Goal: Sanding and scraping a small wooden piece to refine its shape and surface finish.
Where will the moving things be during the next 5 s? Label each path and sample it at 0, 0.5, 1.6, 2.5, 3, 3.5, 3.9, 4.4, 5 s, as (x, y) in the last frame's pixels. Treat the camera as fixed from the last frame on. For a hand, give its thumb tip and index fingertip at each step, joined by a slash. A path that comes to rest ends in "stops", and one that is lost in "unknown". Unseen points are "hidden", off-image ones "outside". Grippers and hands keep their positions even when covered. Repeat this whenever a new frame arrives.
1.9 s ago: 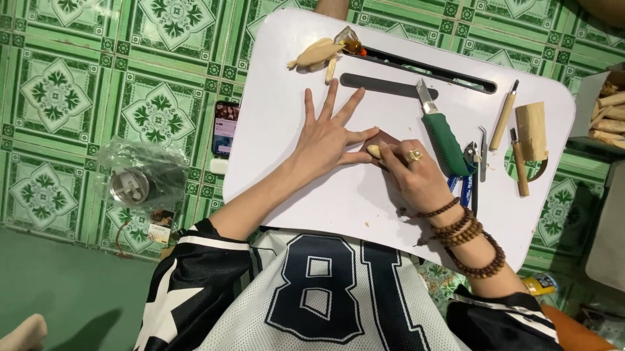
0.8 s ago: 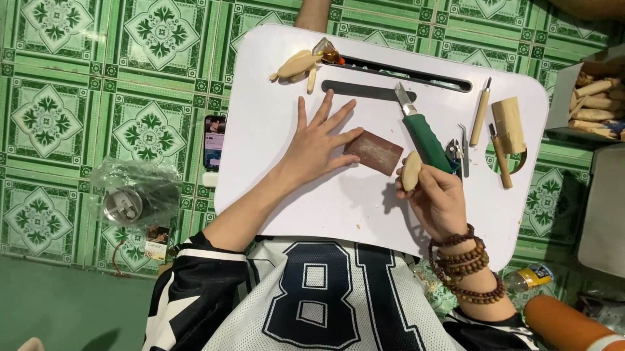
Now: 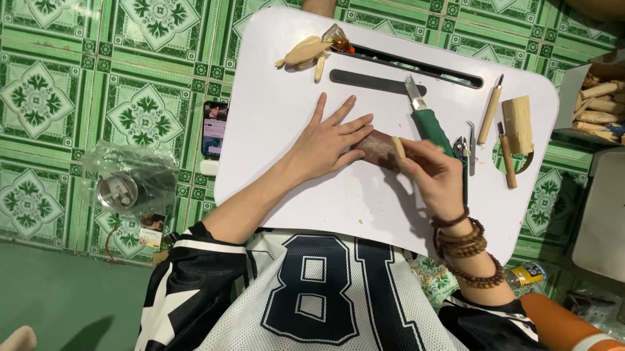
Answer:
small oval pale wooden piece: (398, 149) (380, 143) (381, 137) (379, 130) (384, 136) (389, 140) (391, 134) (389, 130) (389, 140)
left hand: (365, 154)/(372, 129) (366, 155)/(372, 129) (367, 155)/(371, 129) (366, 151)/(367, 126) (369, 150)/(373, 123) (370, 146)/(374, 118) (369, 139)/(371, 111) (368, 141)/(369, 113) (366, 149)/(368, 124)
right hand: (397, 160)/(400, 140) (384, 150)/(386, 139) (383, 145)/(386, 138) (379, 140)/(381, 132) (387, 148)/(386, 137) (391, 153)/(390, 142) (392, 146)/(392, 136) (391, 140)/(388, 131) (386, 149)/(390, 145)

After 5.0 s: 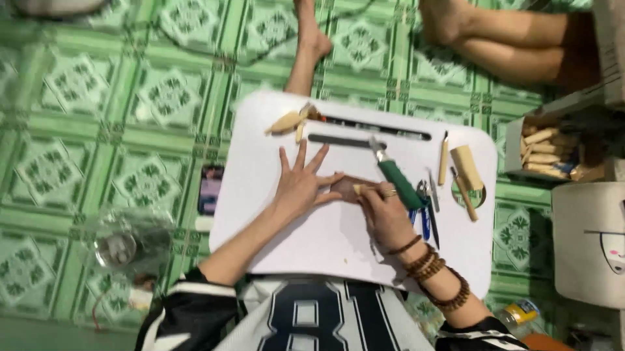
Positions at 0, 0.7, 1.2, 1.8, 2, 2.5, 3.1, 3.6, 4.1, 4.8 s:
small oval pale wooden piece: (358, 189) (368, 202) (381, 207) (368, 182) (345, 186) (343, 190) (348, 196) (355, 199) (350, 198) (345, 201)
right hand: (356, 196)/(360, 193) (370, 212)/(371, 199) (388, 209)/(383, 199) (373, 190)/(370, 174) (358, 192)/(349, 179) (352, 193)/(345, 183) (358, 198)/(351, 189) (365, 202)/(359, 196) (361, 202)/(354, 194) (356, 204)/(350, 195)

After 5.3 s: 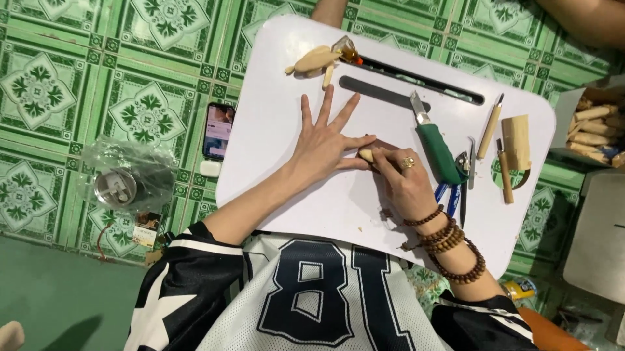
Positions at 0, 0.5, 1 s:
small oval pale wooden piece: (366, 155) (410, 173) (395, 158)
left hand: (368, 167)/(372, 139) (366, 171)/(370, 141) (371, 158)/(389, 133)
right hand: (375, 161)/(372, 152) (416, 181)/(418, 165) (411, 167)/(404, 151)

